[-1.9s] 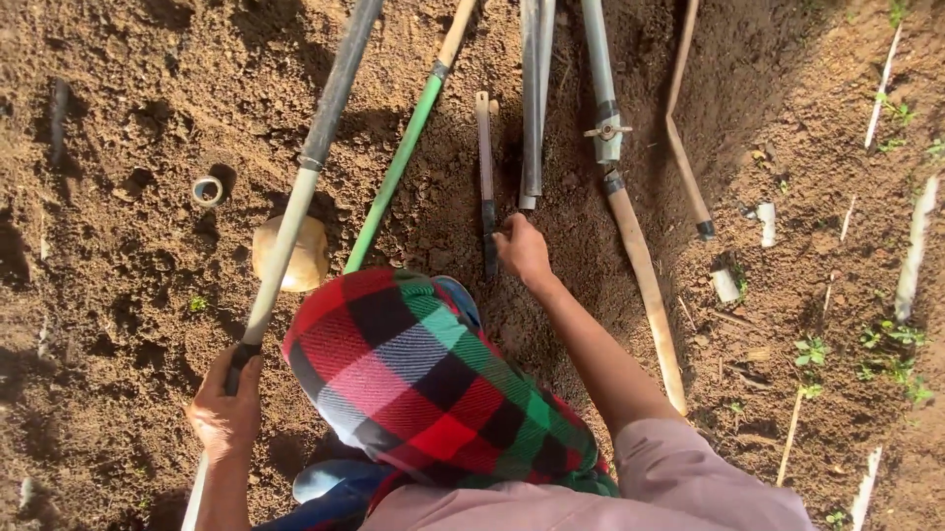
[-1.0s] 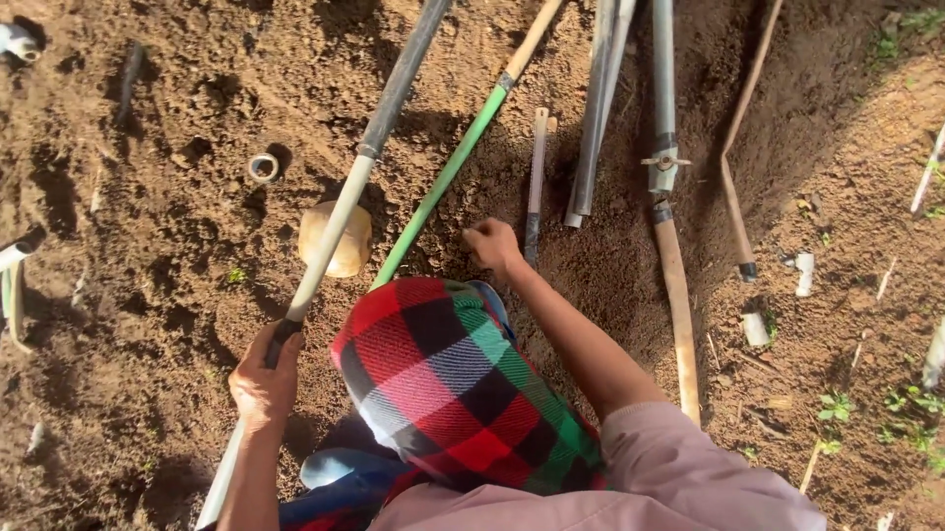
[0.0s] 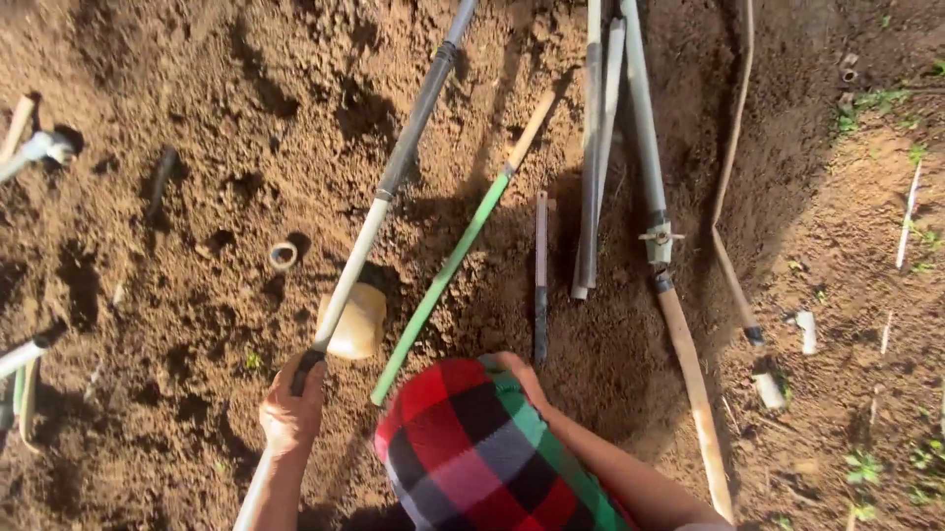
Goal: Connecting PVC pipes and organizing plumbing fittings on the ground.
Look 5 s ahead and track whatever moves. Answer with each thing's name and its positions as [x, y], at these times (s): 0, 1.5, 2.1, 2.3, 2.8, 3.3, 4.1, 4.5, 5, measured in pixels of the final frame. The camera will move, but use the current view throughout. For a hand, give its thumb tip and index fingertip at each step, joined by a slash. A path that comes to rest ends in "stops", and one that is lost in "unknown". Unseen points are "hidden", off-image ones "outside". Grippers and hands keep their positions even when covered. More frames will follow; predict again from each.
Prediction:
long gray PVC pipe with black taped joints: [312, 358] [368, 209] [367, 209] [368, 210] [373, 211] [375, 226] [369, 218] stops
left hand: [317, 366]/[305, 354] [377, 216]/[367, 213] [370, 206]/[367, 216] [368, 206]/[366, 217] [367, 207]/[368, 218] [370, 220]/[371, 227] [358, 210]/[365, 220] [329, 233]/[326, 233] [383, 233]/[366, 213]
right hand: [491, 375]/[489, 357] [485, 359]/[489, 355] [481, 352]/[486, 351] [483, 351]/[488, 352] [485, 349]/[491, 352] [486, 348]/[490, 352] [485, 347]/[489, 351] [475, 336]/[481, 340] [383, 207]/[392, 199]

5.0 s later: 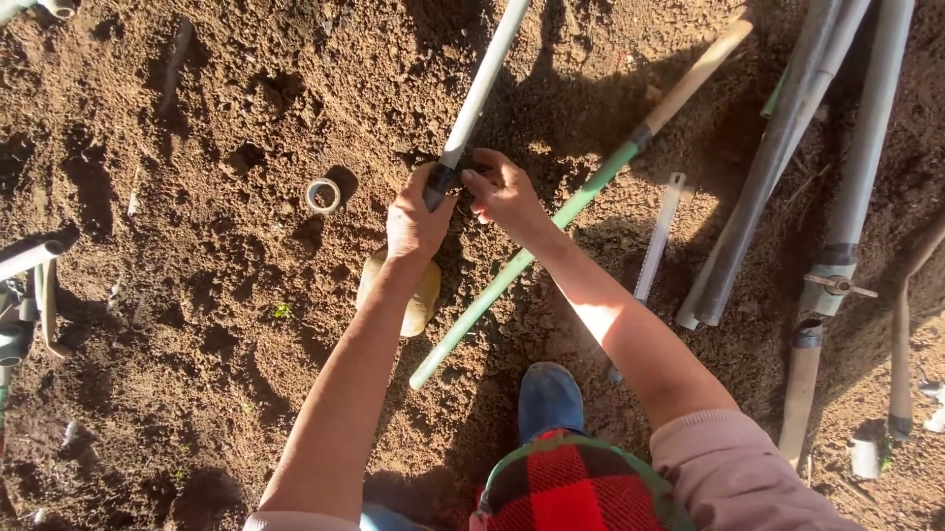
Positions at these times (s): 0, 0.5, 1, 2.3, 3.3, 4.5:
left hand: [455, 197]/[436, 165] [454, 199]/[432, 168] [451, 198]/[430, 168] [443, 183]/[429, 162] [421, 163]/[424, 171] [423, 178]/[426, 168]
right hand: [465, 174]/[477, 157] [468, 178]/[463, 180] [468, 191]/[459, 198] [452, 180]/[449, 169] [427, 170]/[433, 178] [427, 175]/[428, 177]

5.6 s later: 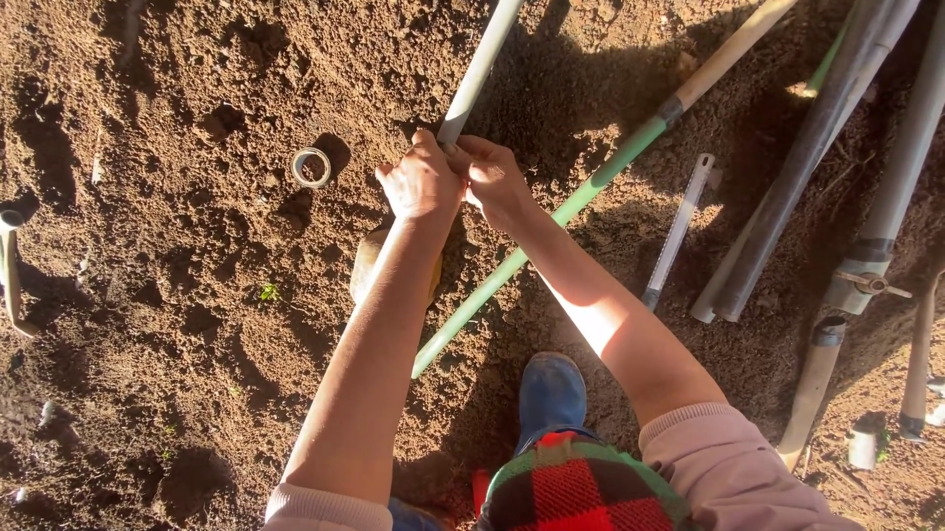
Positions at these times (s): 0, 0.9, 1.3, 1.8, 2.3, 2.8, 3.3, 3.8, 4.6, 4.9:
roll of black tape: [310, 167] [310, 167] [310, 167] [303, 174] [423, 296] [464, 318] [468, 319] [471, 342] [456, 284] [452, 264]
left hand: [448, 148]/[435, 158] [412, 249]/[383, 227] [360, 230]/[352, 220] [302, 187]/[292, 182] [406, 300]/[415, 297] [499, 337]/[483, 312] [506, 336]/[472, 292] [485, 356]/[460, 301] [458, 276]/[468, 273] [452, 254]/[469, 253]
right hand: [442, 143]/[436, 139] [489, 226]/[491, 216] [456, 175]/[465, 166] [460, 215]/[456, 218] [464, 341]/[444, 328] [488, 346]/[478, 336] [490, 321]/[487, 319] [481, 307]/[482, 308] [468, 162]/[469, 160] [471, 177]/[469, 177]

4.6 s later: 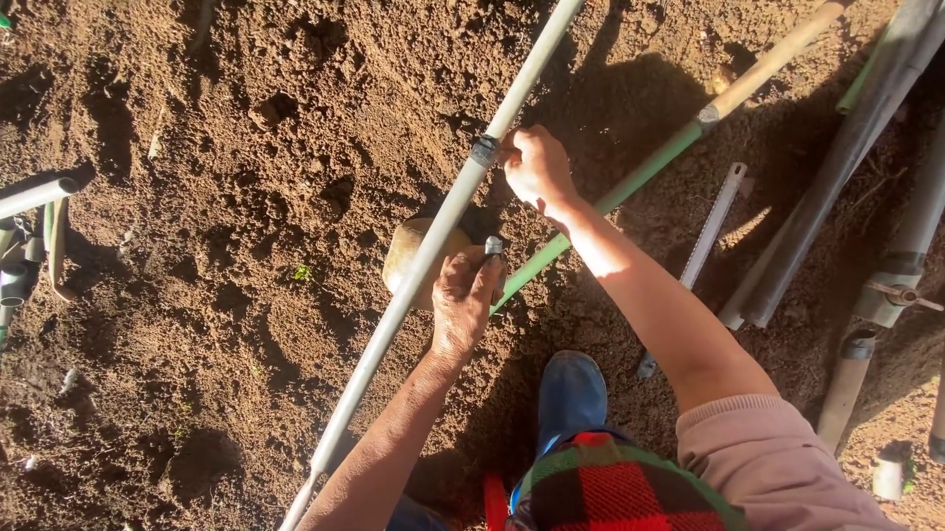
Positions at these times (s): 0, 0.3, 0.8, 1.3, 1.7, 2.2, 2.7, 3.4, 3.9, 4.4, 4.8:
roll of black tape: [493, 260] [491, 241] [490, 207] [494, 228] [463, 211] [454, 134] [451, 133] [435, 117] [438, 117] [450, 190] [472, 231]
left hand: [497, 250]/[505, 251] [493, 229]/[507, 233] [491, 193]/[507, 195] [505, 219]/[512, 217] [476, 202]/[479, 201] [474, 137]/[455, 121] [472, 135]/[457, 122] [458, 128]/[463, 122] [403, 114]/[402, 108] [412, 187]/[410, 178] [433, 224]/[442, 213]
right hand: [505, 156]/[507, 154] [511, 165]/[508, 166] [499, 140]/[493, 140] [471, 136]/[471, 141] [472, 127]/[479, 125] [506, 83]/[488, 102] [484, 109]/[480, 112] [505, 116]/[501, 124] [492, 121]/[478, 126] [472, 123]/[477, 118] [466, 125]/[475, 123]

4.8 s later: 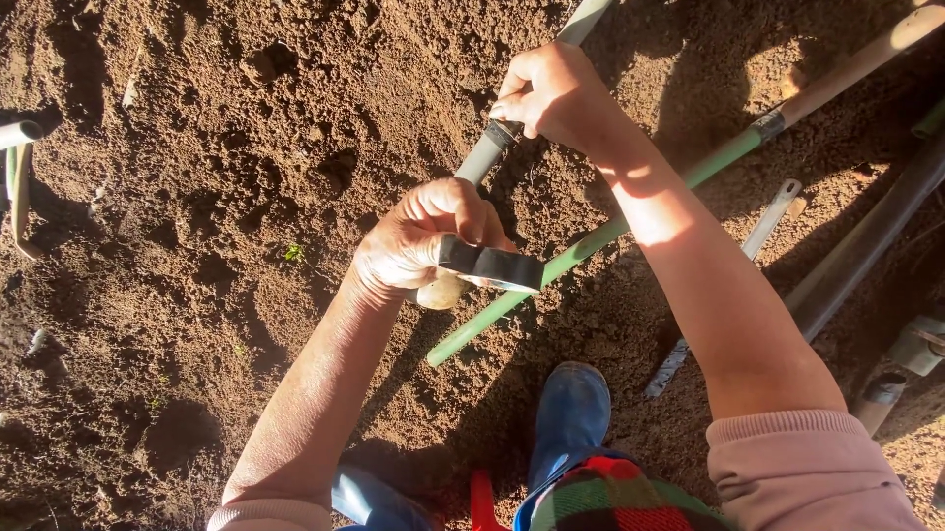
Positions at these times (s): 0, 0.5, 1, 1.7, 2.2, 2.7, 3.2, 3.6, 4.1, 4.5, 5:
roll of black tape: [503, 271] [457, 183] [471, 173] [444, 107] [457, 96] [467, 94] [474, 105] [473, 103] [472, 92] [483, 88] [481, 87]
left hand: [452, 251]/[465, 239] [419, 168]/[451, 156] [401, 164]/[444, 157] [478, 129]/[476, 108] [502, 117]/[495, 109] [495, 112]/[489, 98] [499, 113]/[489, 92] [491, 108]/[485, 88] [483, 99]/[477, 73] [503, 114]/[496, 87] [494, 118]/[495, 85]
right hand: [492, 111]/[503, 110] [503, 113]/[503, 108] [499, 110]/[502, 99] [536, 102]/[516, 104] [534, 103]/[516, 106] [536, 100]/[513, 101] [526, 97]/[525, 109] [542, 105]/[532, 117] [535, 105]/[512, 109] [545, 107]/[521, 111] [537, 116]/[520, 113]

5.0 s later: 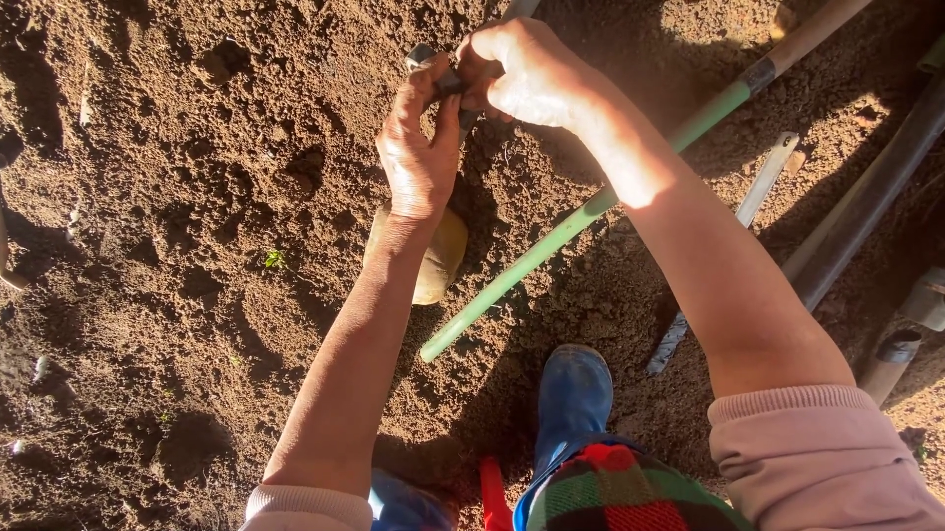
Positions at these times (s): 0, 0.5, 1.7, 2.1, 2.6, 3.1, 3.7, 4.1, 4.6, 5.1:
long gray PVC pipe with black taped joints: [470, 112] [462, 117] [466, 146] [477, 155] [475, 150] [473, 149] [471, 153] [472, 153] [470, 158] [478, 147]
roll of black tape: [428, 68] [430, 85] [502, 161] [524, 177] [423, 111] [419, 114] [438, 135] [440, 156] [443, 188] [386, 167]
left hand: [449, 100]/[441, 64] [436, 103]/[414, 61] [522, 166]/[526, 148] [550, 206]/[561, 182] [401, 99]/[421, 84] [396, 102]/[410, 112] [459, 139]/[456, 103] [451, 134]/[447, 123] [447, 169]/[446, 169] [392, 146]/[406, 149]
right hand: [496, 92]/[477, 91] [486, 92]/[473, 60] [467, 136]/[470, 128] [478, 144]/[476, 134] [514, 105]/[495, 108] [471, 133]/[497, 132] [466, 120]/[458, 127] [471, 132]/[475, 139] [470, 123]/[470, 133] [463, 131]/[464, 106]

